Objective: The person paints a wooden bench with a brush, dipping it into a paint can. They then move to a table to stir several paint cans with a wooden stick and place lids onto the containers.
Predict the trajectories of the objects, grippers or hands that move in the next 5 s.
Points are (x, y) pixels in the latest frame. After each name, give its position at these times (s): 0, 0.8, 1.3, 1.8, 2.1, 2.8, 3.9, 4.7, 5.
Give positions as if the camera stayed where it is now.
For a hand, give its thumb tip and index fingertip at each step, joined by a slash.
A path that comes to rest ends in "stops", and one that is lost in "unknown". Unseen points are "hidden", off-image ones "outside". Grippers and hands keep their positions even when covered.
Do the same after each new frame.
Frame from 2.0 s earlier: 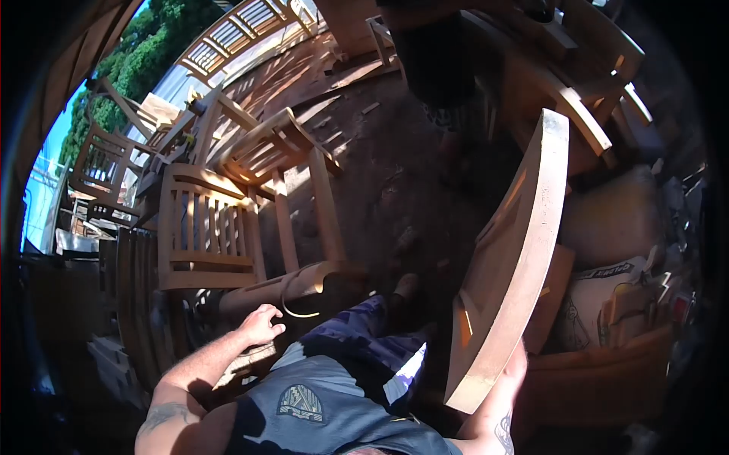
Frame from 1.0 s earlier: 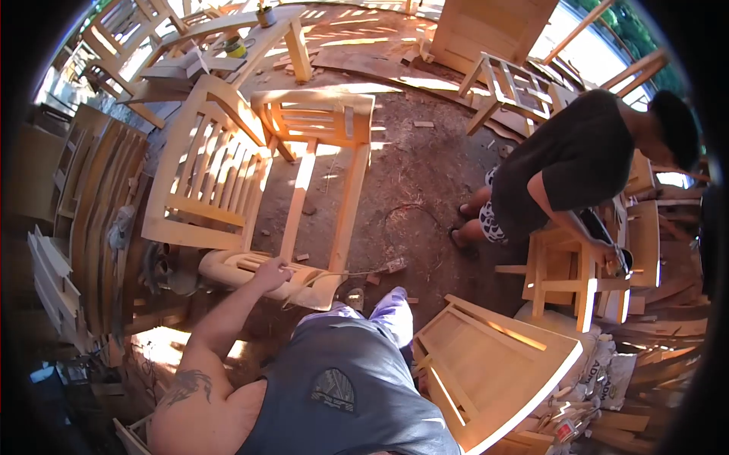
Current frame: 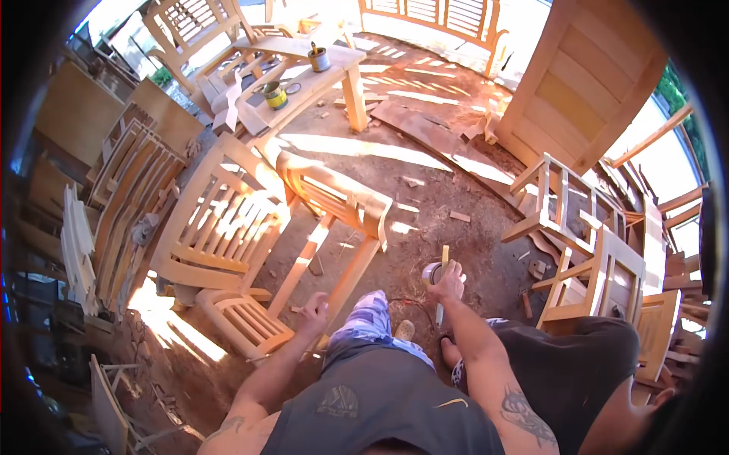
small metal can of yellow paint: (433, 274) (486, 254) (477, 177) (462, 116) (405, 89) (310, 76) stops
wooden stirring stick: (442, 284) (496, 249) (483, 164) (465, 101) (407, 74) (311, 64) (308, 48) (319, 52) (318, 54)
round can lid with yellow underside: (431, 272) (481, 242) (470, 166) (455, 109) (398, 83) (306, 67) (303, 60) (304, 62) (301, 56)
left hand: (324, 302)/(324, 298) (342, 187)/(337, 189) (371, 176)/(373, 180) (368, 149)/(366, 156) (344, 128)/(342, 134) (314, 88)/(313, 94) (309, 63)/(296, 58) (310, 64)/(299, 58) (308, 59)/(295, 52)
right hand: (430, 285)/(453, 260) (486, 251)/(506, 239) (494, 193)/(511, 180) (460, 111)/(464, 95) (406, 83)/(403, 67) (313, 67)/(300, 60) (320, 48)/(319, 49) (331, 52)/(330, 53) (330, 54)/(329, 55)

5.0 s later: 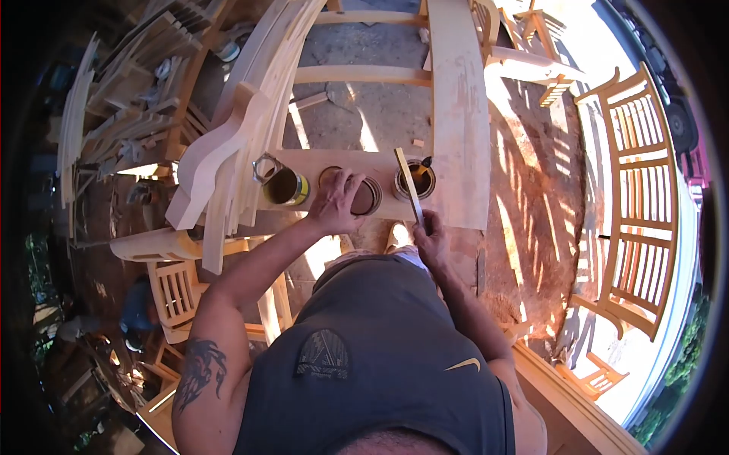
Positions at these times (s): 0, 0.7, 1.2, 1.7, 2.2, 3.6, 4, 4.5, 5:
wooden stirring stick: (410, 190) (423, 187) (441, 185) (469, 179) (435, 127) (314, 129) (365, 105) (488, 162) (491, 183)
round can lid with yellow underside: (360, 195) (327, 183) (328, 190) stops
paintbrush with orange and black handle: (421, 168) (421, 168) (421, 168) (421, 168) (420, 171) (296, 173) (291, 179) stops
left hand: (362, 214)/(361, 174) (311, 170)/(327, 171) (335, 213)/(317, 212) (378, 217)/(345, 183) (377, 215)/(347, 185) (371, 214)/(338, 182) (370, 217)/(340, 179) (375, 215)/(349, 173) (380, 203)/(355, 165)
right hand: (415, 225)/(418, 216) (427, 224)/(431, 213) (440, 224)/(444, 215) (466, 208)/(468, 194) (423, 163)/(431, 160) (305, 157)/(313, 156) (369, 147)/(363, 141) (489, 174)/(486, 160) (483, 185)/(487, 182)

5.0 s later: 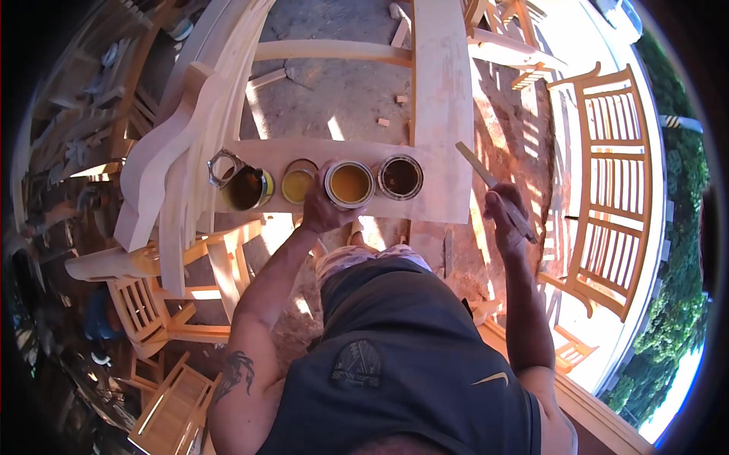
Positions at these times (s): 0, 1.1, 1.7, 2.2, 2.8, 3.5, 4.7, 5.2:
small metal can of yellow paint: (349, 184) (379, 183) (388, 180) (392, 179) (394, 175) stops
wooden stirring stick: (496, 191) (486, 201) stops
left hand: (363, 206)/(334, 163) (389, 210)/(398, 150) (394, 205)/(408, 149) (398, 203)/(415, 148) (398, 201)/(415, 145) (398, 202)/(419, 146) stops
right hand: (488, 194)/(490, 189) (486, 205)/(487, 194) (482, 205)/(483, 194) (482, 206)/(483, 195) (484, 205)/(485, 195) (484, 209)/(485, 198) stops

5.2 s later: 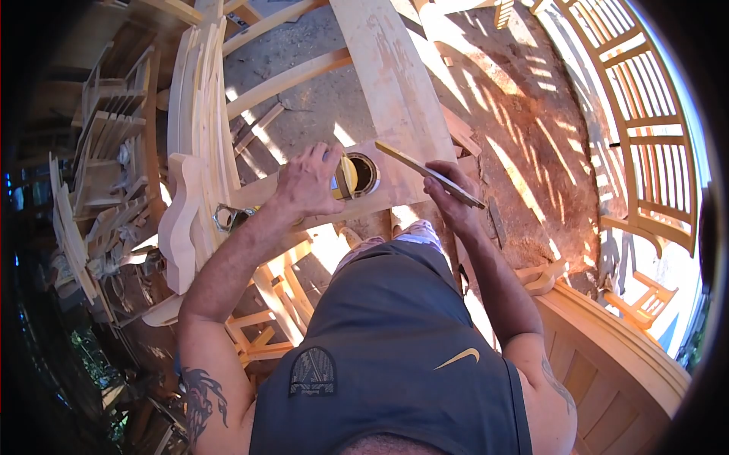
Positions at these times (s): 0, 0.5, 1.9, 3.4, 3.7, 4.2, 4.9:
small metal can of yellow paint: (341, 179) (343, 180) (341, 179) (334, 175) (330, 176) (316, 180) (305, 187)
wooden stirring stick: (429, 174) (426, 173) (418, 170) (351, 204) (347, 207) (361, 188) (379, 197)
left hand: (337, 202)/(337, 146) (338, 203)/(339, 146) (336, 204)/(337, 146) (340, 200)/(326, 150) (339, 197)/(319, 151) (335, 194)/(293, 159) (335, 200)/(281, 174)
right hand: (426, 180)/(429, 167) (423, 179)/(424, 166) (415, 177)/(416, 159) (353, 226)/(340, 198) (355, 228)/(338, 202) (355, 195)/(352, 183) (388, 209)/(373, 196)

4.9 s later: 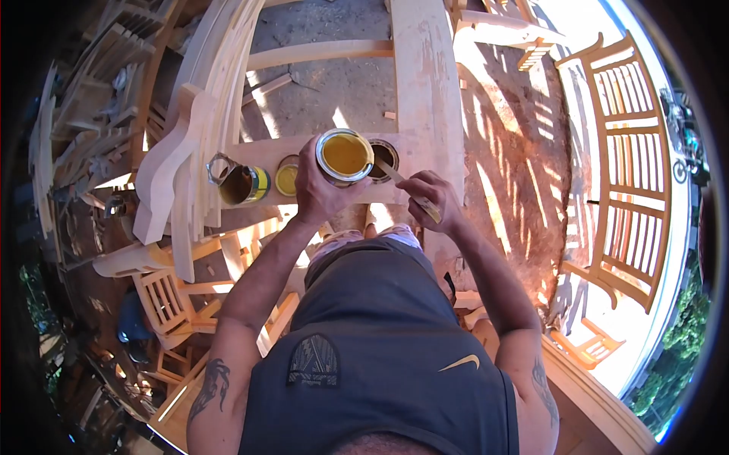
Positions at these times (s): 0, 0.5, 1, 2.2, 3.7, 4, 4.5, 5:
small metal can of yellow paint: (343, 157) (334, 159) (325, 162) (325, 167) (340, 179) (343, 178) (346, 173) (354, 167)
wooden stirring stick: (408, 189) (426, 192) (455, 163) (467, 120) (453, 84) (430, 85) (441, 85) (463, 108)
left hand: (366, 179)/(325, 135) (361, 179)/(314, 137) (353, 184)/(303, 142) (352, 200)/(295, 143) (359, 211)/(317, 143) (361, 209)/(319, 142) (366, 201)/(322, 137) (372, 190)/(330, 132)
right hand: (413, 203)/(403, 186) (437, 205)/(421, 190) (455, 168)/(448, 155) (493, 159)/(484, 118) (402, 123)/(405, 101) (388, 133)/(387, 115) (397, 126)/(402, 115) (416, 133)/(422, 126)

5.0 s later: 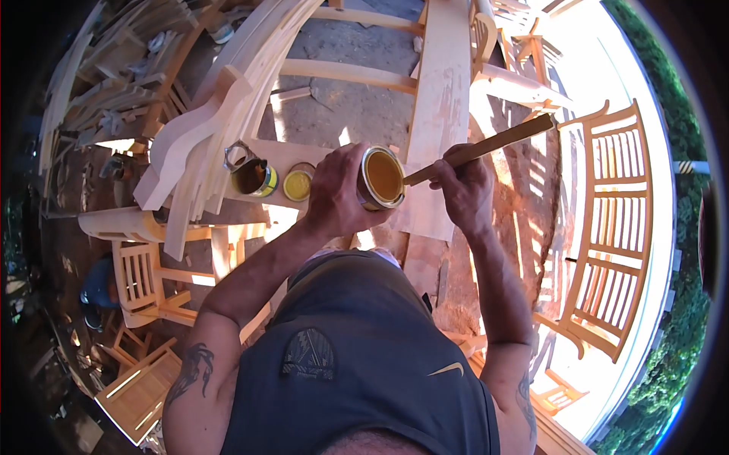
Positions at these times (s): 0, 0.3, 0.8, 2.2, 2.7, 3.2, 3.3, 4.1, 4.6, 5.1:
wooden stirring stick: (480, 149) (477, 152) (464, 201) (486, 150) (485, 159) (489, 173) (473, 206) (493, 144) (501, 154) (494, 179)
left hand: (389, 203)/(370, 143) (386, 201)/(370, 144) (383, 205)/(357, 139) (382, 224)/(373, 153) (381, 213)/(367, 147) (385, 216)/(355, 146) (386, 216)/(356, 146) (388, 231)/(363, 154) (386, 223)/(364, 150) (389, 206)/(356, 142)
right hand: (438, 162)/(443, 158) (437, 164)/(444, 162) (416, 201)/(418, 190) (440, 170)/(442, 165) (442, 184)/(443, 180) (437, 182)/(440, 172) (420, 204)/(419, 192) (455, 156)/(453, 146) (460, 170)/(458, 166) (452, 184)/(453, 173)

